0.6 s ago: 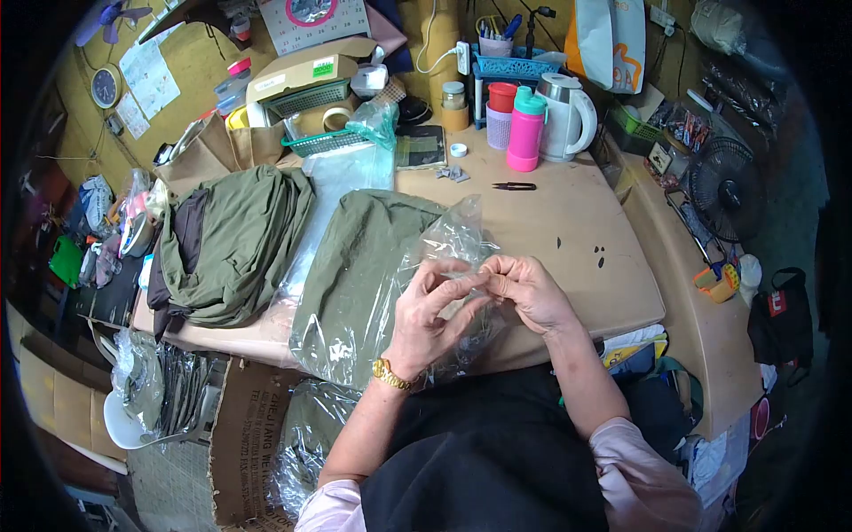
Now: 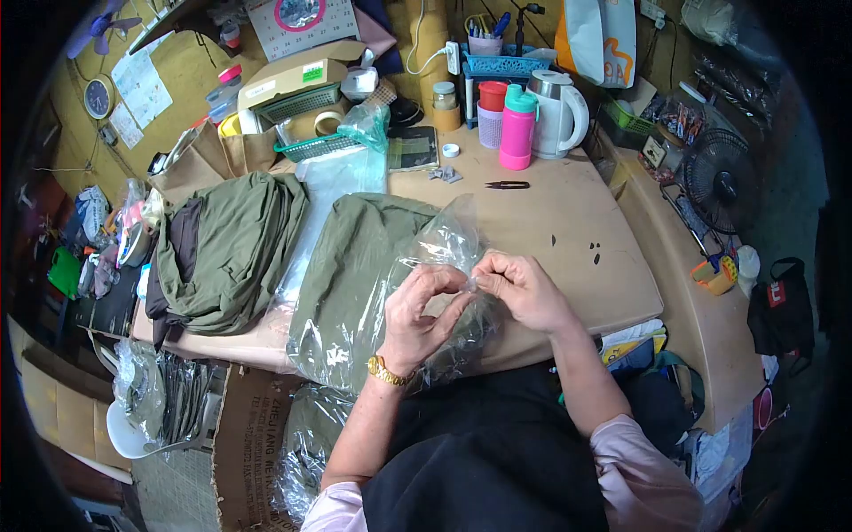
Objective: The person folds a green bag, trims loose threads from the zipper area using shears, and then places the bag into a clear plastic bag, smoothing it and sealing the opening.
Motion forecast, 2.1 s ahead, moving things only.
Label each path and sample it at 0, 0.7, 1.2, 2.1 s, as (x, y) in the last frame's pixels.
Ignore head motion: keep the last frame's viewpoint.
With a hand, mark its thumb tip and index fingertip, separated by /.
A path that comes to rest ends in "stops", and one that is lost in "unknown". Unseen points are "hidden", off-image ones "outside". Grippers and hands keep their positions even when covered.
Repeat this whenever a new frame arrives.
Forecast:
folded green fabric bag: (359, 282) (359, 282) (377, 283) (378, 280)
left hand: (469, 292)/(463, 271) (458, 277)/(452, 279) (421, 307)/(405, 276) (425, 309)/(403, 282)
right hand: (474, 273)/(474, 280) (477, 273)/(478, 279) (521, 274)/(527, 274) (618, 220)/(620, 221)

